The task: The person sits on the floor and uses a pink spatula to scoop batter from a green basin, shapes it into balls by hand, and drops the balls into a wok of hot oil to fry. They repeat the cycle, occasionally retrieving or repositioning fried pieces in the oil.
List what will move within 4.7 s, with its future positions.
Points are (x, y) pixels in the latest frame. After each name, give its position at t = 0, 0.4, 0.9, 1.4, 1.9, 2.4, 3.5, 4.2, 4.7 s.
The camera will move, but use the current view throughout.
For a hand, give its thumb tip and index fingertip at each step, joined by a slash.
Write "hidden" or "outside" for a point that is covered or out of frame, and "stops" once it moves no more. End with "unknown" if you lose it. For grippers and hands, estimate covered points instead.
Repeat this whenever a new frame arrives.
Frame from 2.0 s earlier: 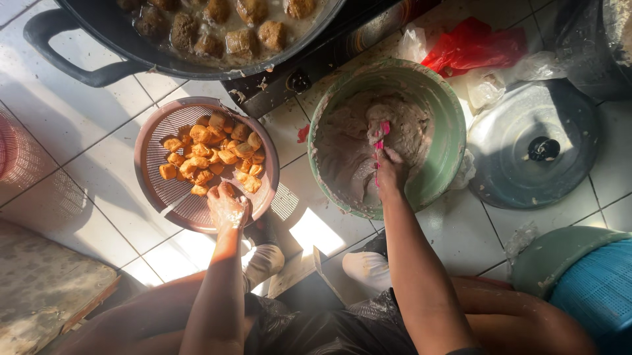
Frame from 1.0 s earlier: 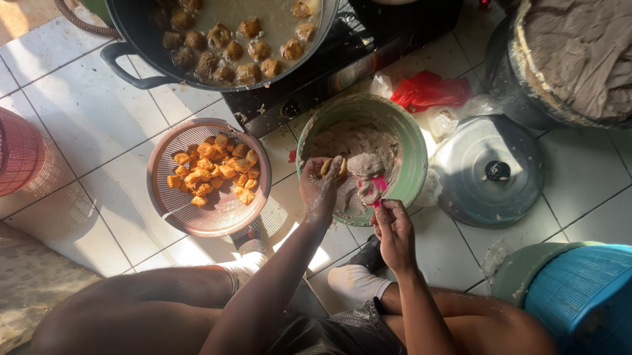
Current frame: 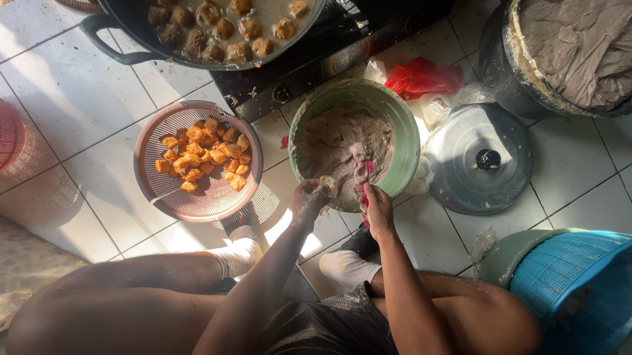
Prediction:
pink spatula: (363, 187) (359, 179) (357, 179) (380, 171) (378, 178) (381, 175) (346, 174) (376, 196) (388, 203)
fried tofu piece: (327, 185) (332, 175) (328, 155) (335, 158) (324, 147) (330, 152) (318, 157) (262, 75) hidden
left hand: (325, 187)/(324, 184) (337, 176)/(335, 172) (331, 161)/(332, 150) (320, 167)/(335, 143) (326, 161)/(325, 133) (331, 165)/(329, 142) (327, 172)/(317, 148) (271, 90)/(257, 59) (237, 49)/outside
right hand: (367, 185)/(362, 194) (350, 185)/(349, 190) (363, 190)/(354, 188) (384, 187)/(386, 180) (381, 192)/(376, 184) (386, 193)/(387, 184) (355, 193)/(347, 187) (378, 207)/(368, 203) (391, 213)/(378, 210)

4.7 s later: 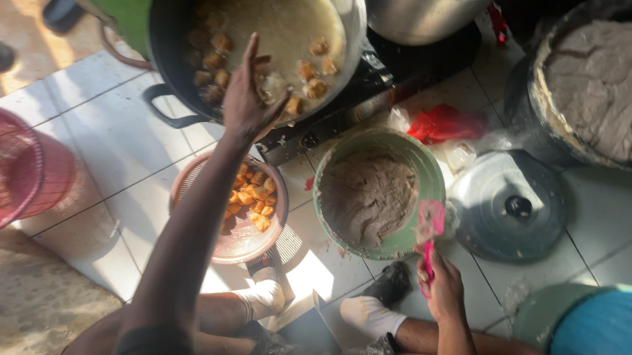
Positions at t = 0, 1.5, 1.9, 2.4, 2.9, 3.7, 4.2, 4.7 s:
pink spatula: (428, 242) (386, 228) (366, 214) (379, 206) (412, 211) (404, 223) (418, 227) (409, 237)
fried tofu piece: hidden hidden hidden (253, 194) (379, 227) (379, 201) (387, 213) (381, 209)
left hand: (281, 93)/(246, 38) (208, 215)/(201, 204) (221, 214)/(209, 211) (264, 193)/(259, 179) (373, 229)/(365, 215) (383, 215)/(380, 192) (377, 237)/(385, 193) (384, 229)/(375, 188)
right hand: (432, 253)/(417, 249) (393, 237)/(392, 234) (367, 219)/(366, 217) (381, 213)/(377, 212) (394, 227)/(402, 220) (410, 239)/(398, 234) (424, 244)/(422, 235) (415, 255)/(407, 247)

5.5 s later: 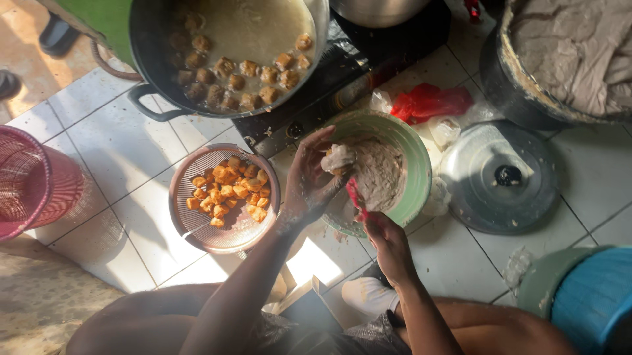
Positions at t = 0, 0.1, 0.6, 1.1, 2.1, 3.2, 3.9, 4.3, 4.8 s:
pink spatula: (358, 204) (370, 207) (404, 220) (395, 208) (379, 197) (384, 210) stops
fried tofu piece: (337, 160) (318, 139) hidden hidden hidden hidden hidden hidden hidden
fried tofu piece: hidden hidden hidden hidden hidden hidden hidden (330, 192) (357, 193)
left hand: (348, 180)/(331, 134) (330, 151)/(313, 107) (275, 68)/(239, 21) (226, 190)/(212, 179) (240, 226)/(219, 213) (253, 213)/(248, 205) (253, 194)/(241, 180) (331, 191)/(326, 188) (357, 189)/(352, 189)
right hand: (368, 224)/(358, 221) (376, 223)/(366, 222) (409, 234)/(396, 235) (396, 215)/(393, 213) (380, 203)/(376, 200) (388, 215)/(383, 218) (385, 219)/(379, 222) (375, 214)/(375, 214) (390, 217)/(381, 220)

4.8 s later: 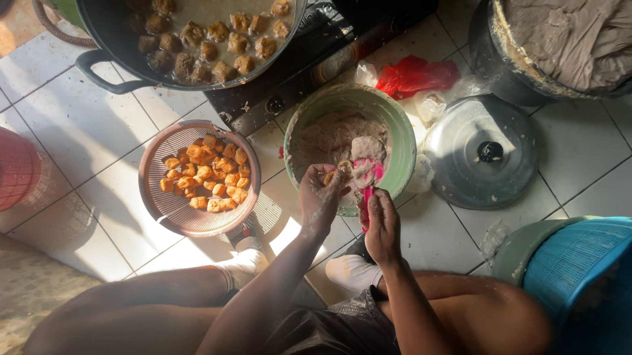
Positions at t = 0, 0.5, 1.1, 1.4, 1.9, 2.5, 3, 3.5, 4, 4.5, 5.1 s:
pink spatula: (367, 189) (382, 192) (391, 188) (396, 179) (382, 188) (361, 201) (398, 175) (377, 189) (354, 184) (350, 185) (385, 173)
fried tofu piece: (339, 173) (364, 178) (350, 167) (345, 168) (353, 173) (334, 157) (324, 161) (324, 161) (320, 161) stops
left hand: (339, 168)/(334, 169) (351, 177)/(361, 167) (328, 169)/(343, 154) (330, 174)/(344, 158) (357, 196)/(352, 147) (338, 173)/(328, 138) (330, 173)/(322, 138) (331, 177)/(321, 141) (325, 175)/(316, 140) (331, 183)/(314, 143) (326, 176)/(315, 146)
right hand: (373, 197)/(363, 200) (380, 201)/(377, 194) (402, 202)/(404, 195) (400, 194)/(402, 187) (390, 207)/(382, 198) (374, 215)/(354, 220) (404, 194)/(409, 184) (385, 201)/(370, 211) (368, 206)/(365, 194) (364, 214)/(352, 206) (396, 200)/(392, 189)

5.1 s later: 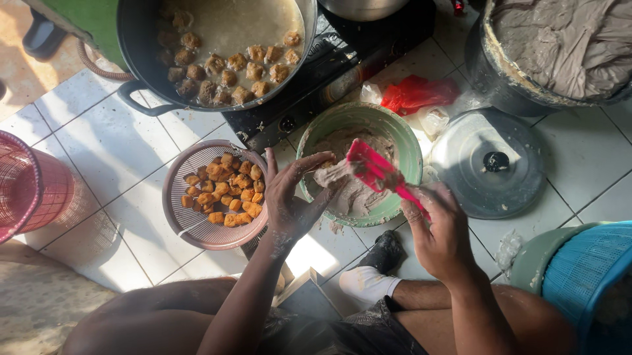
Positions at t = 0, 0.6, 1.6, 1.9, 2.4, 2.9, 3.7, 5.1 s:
pink spatula: (391, 180) (354, 187) (388, 215) (399, 220) (387, 200) (376, 188) (371, 172) (381, 207)
fried tofu piece: (329, 175) (316, 166) (276, 109) (241, 58) hidden hidden hidden hidden
fried tofu piece: hidden hidden hidden hidden hidden hidden (258, 201) (345, 183)
left hand: (337, 185)/(326, 156) (327, 177)/(315, 149) (288, 120)/(278, 96) (260, 66)/(236, 37) (219, 161)/(211, 156) (248, 227)/(234, 224) (264, 192)/(260, 187) (345, 181)/(344, 178)
right hand: (403, 206)/(398, 196) (371, 214)/(362, 207) (397, 228)/(384, 225) (408, 231)/(395, 230) (388, 205)/(387, 206) (377, 192)/(374, 192) (374, 181)/(369, 182) (386, 215)/(378, 220)

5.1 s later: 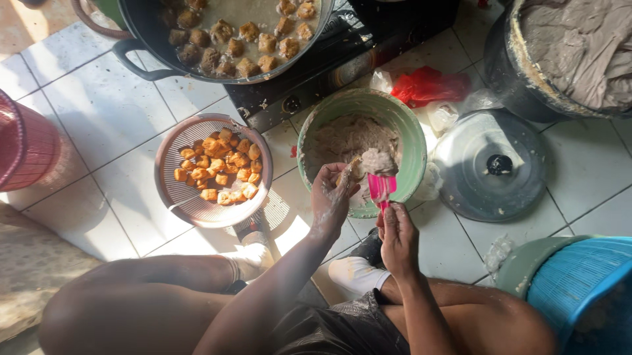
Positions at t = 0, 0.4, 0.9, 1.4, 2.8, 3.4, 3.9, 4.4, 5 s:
pink spatula: (383, 200) (400, 200) (419, 198) (435, 195) (370, 209) (404, 189) (372, 195) (362, 202) (384, 186)
fried tofu piece: (349, 173) (377, 174) (378, 179) (382, 182) (353, 168) (340, 166) (341, 169) (338, 160) (331, 164)
left hand: (349, 170)/(347, 167) (366, 182)/(372, 161) (365, 184)/(379, 165) (369, 190)/(380, 170) (358, 187)/(347, 156) (347, 179)/(335, 152) (350, 184)/(335, 155) (349, 174)/(332, 148) (342, 177)/(328, 150)
right hand: (387, 209)/(378, 214) (399, 210)/(395, 200) (419, 209)/(420, 202) (434, 209)/(436, 197) (366, 236)/(357, 232) (410, 206)/(413, 170) (375, 218)/(368, 226) (371, 219)/(348, 218) (400, 202)/(396, 170)

